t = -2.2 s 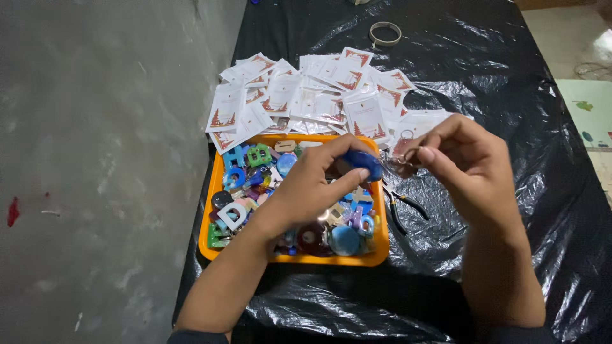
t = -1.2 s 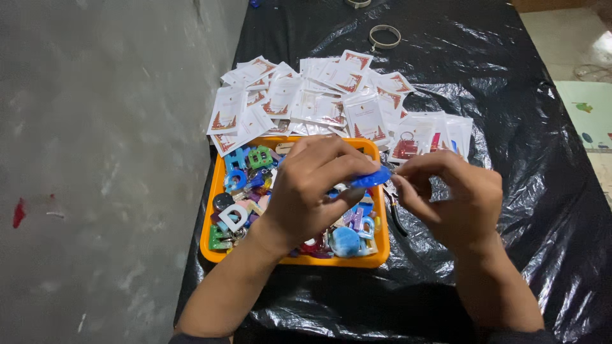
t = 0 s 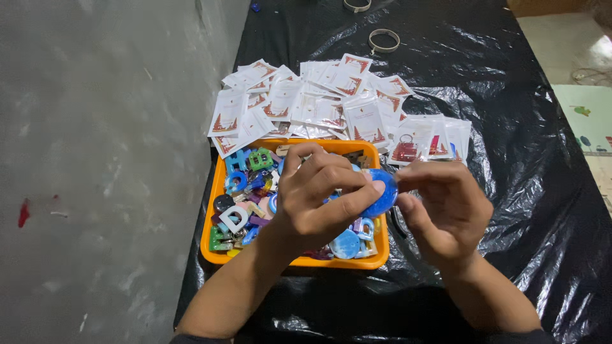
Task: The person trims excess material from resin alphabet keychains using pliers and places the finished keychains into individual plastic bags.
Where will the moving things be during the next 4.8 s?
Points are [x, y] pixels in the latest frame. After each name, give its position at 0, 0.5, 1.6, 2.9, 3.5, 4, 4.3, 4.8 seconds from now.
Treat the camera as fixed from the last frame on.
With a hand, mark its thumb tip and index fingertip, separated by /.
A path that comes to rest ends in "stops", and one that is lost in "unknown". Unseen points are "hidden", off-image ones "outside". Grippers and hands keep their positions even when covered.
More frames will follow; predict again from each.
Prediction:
round blue resin keychain: [378, 192] [371, 190] [369, 186] [372, 193] [369, 188] [347, 195] [339, 192] [335, 198]
black-handled needle-nose pliers: [396, 204] [396, 204] [396, 204] [396, 204] [396, 204] [416, 200] [423, 182] [398, 168]
left hand: [378, 190]/[380, 187] [383, 193]/[377, 180] [384, 194]/[384, 176] [378, 183]/[379, 175] [375, 169]/[380, 163] [352, 183]/[356, 178] [345, 179]/[350, 175] [343, 186]/[348, 180]
right hand: [405, 199]/[411, 175] [396, 195]/[405, 175] [404, 175]/[391, 170] [395, 183]/[398, 184] [393, 238]/[414, 211] [415, 215]/[422, 202] [427, 197]/[422, 193] [411, 181]/[399, 167]

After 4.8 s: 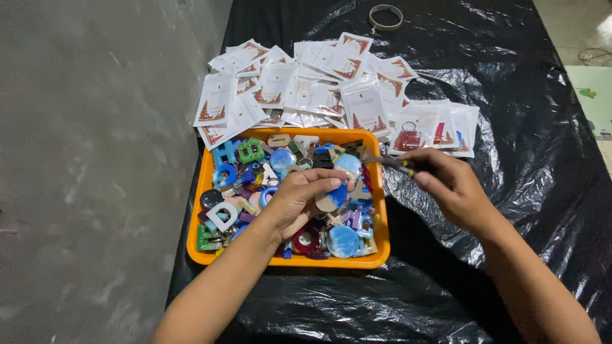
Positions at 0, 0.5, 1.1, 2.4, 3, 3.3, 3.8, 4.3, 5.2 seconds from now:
round blue resin keychain: [332, 195] [328, 198] [329, 199] [332, 202] [332, 210] [331, 211] [332, 215] [331, 217] [333, 223]
black-handled needle-nose pliers: [404, 167] [376, 171] [362, 158] [364, 161] [354, 158] [357, 159] [349, 158] [344, 154] [337, 157]
left hand: [340, 182]/[346, 174] [333, 184]/[339, 175] [332, 184]/[337, 174] [338, 196]/[342, 180] [341, 203]/[337, 193] [340, 206]/[336, 196] [343, 214]/[341, 203] [343, 216]/[340, 206] [344, 222]/[343, 211]
right hand: [416, 175]/[402, 159] [389, 213]/[388, 173] [385, 200]/[389, 169] [391, 205]/[392, 176] [398, 211]/[398, 181] [403, 213]/[403, 183] [395, 218]/[396, 185] [390, 220]/[379, 183] [383, 224]/[388, 200]

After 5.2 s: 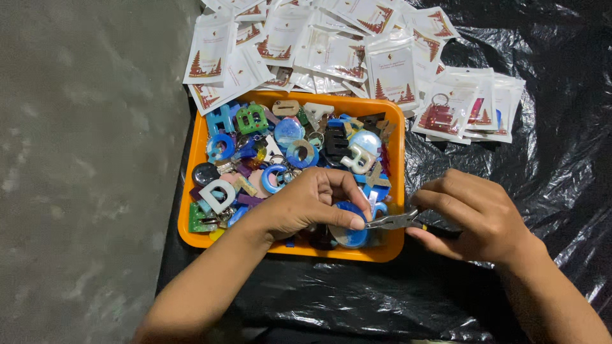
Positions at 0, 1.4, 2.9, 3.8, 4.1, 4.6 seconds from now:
round blue resin keychain: [348, 224] [350, 224] [357, 207] [353, 197] [353, 201] [353, 208]
black-handled needle-nose pliers: [417, 219] [419, 221] [412, 199] [407, 191] [408, 197] [408, 203]
left hand: [362, 224]/[361, 210] [363, 225]/[360, 209] [362, 197]/[340, 190] [363, 194]/[361, 178] [366, 195]/[363, 189] [367, 203]/[360, 196]
right hand: [408, 229]/[417, 200] [409, 227]/[421, 200] [413, 201]/[422, 183] [404, 191]/[400, 174] [402, 210]/[398, 183] [417, 193]/[411, 183]

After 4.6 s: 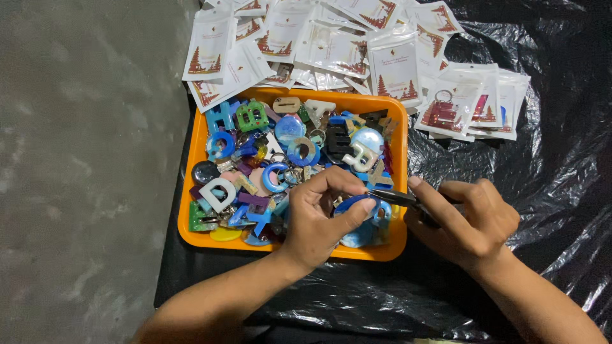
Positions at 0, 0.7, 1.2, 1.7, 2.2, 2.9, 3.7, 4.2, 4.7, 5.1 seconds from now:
round blue resin keychain: [356, 207] [354, 209] [355, 210] [354, 208] [357, 209] [359, 208] [360, 207] [361, 203] [360, 199] [361, 179]
black-handled needle-nose pliers: [411, 202] [415, 199] [410, 200] [410, 197] [410, 199] [412, 198] [415, 197] [414, 194] [412, 192] [408, 179]
left hand: [370, 203]/[363, 195] [368, 203]/[366, 195] [369, 201]/[362, 197] [366, 197]/[359, 195] [369, 199]/[362, 196] [371, 200]/[364, 197] [373, 202]/[366, 196] [372, 199]/[365, 194] [370, 195]/[367, 191] [376, 177]/[367, 169]
right hand: [421, 192]/[415, 182] [416, 194]/[421, 181] [415, 196]/[415, 183] [413, 190]/[413, 180] [415, 192]/[413, 183] [420, 188]/[413, 180] [412, 192]/[417, 181] [412, 191]/[412, 174] [408, 183]/[407, 172] [413, 178]/[407, 164]

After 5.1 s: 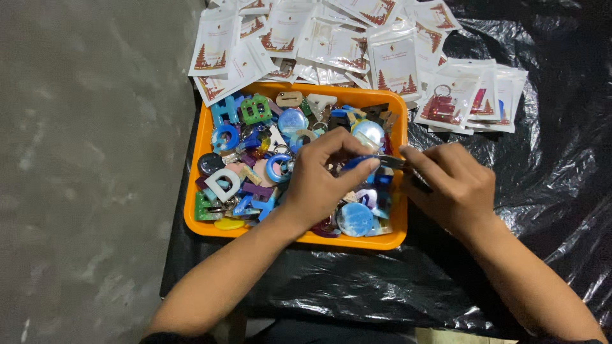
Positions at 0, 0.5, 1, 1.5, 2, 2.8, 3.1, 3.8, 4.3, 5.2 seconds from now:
round blue resin keychain: [361, 163] [365, 123] [364, 122] [362, 121] [360, 122] [373, 148] [371, 162] [376, 173] [371, 161] [374, 156]
black-handled needle-nose pliers: [407, 167] [325, 201] [277, 231] [277, 235] [398, 151] [457, 173] [458, 177] [474, 187] [461, 176] [465, 180]
left hand: [376, 161]/[366, 154] [366, 127]/[363, 120] [367, 123]/[361, 121] [369, 121]/[360, 120] [372, 116]/[372, 106] [395, 158]/[390, 139] [403, 169]/[398, 154] [410, 192]/[413, 169] [402, 176]/[404, 155] [402, 176]/[407, 156]
right hand: [412, 167]/[406, 152] [321, 217]/[317, 186] [269, 250]/[287, 213] [271, 251]/[291, 223] [380, 178]/[412, 154] [487, 164]/[451, 178] [488, 173]/[454, 184] [494, 166]/[445, 201] [473, 147]/[434, 187] [475, 147]/[435, 186]

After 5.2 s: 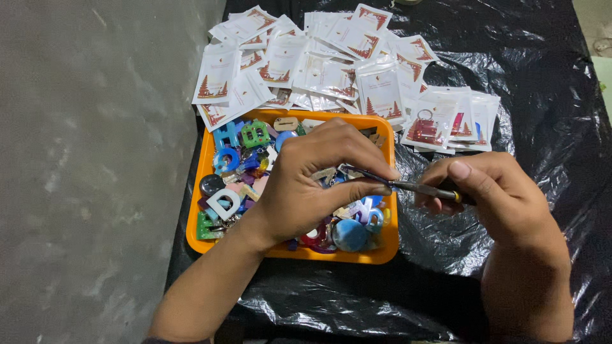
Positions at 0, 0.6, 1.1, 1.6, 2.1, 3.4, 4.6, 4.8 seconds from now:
round blue resin keychain: [366, 176] [366, 170] [351, 177] [346, 172] [347, 171] [343, 158] stops
black-handled needle-nose pliers: [447, 195] [444, 188] [436, 179] [420, 173] [418, 173] [407, 162] stops
left hand: [391, 193]/[394, 176] [389, 182]/[388, 166] [374, 163]/[360, 159] [367, 155]/[355, 151] [364, 155]/[355, 154] [355, 141]/[345, 140] [349, 137]/[342, 142] [349, 136]/[341, 143]
right hand: [453, 166]/[422, 200] [446, 164]/[417, 197] [436, 191]/[447, 156] [412, 179]/[430, 149] [411, 177]/[423, 143] [398, 154]/[406, 135] [398, 158]/[400, 140] [398, 160]/[406, 138]

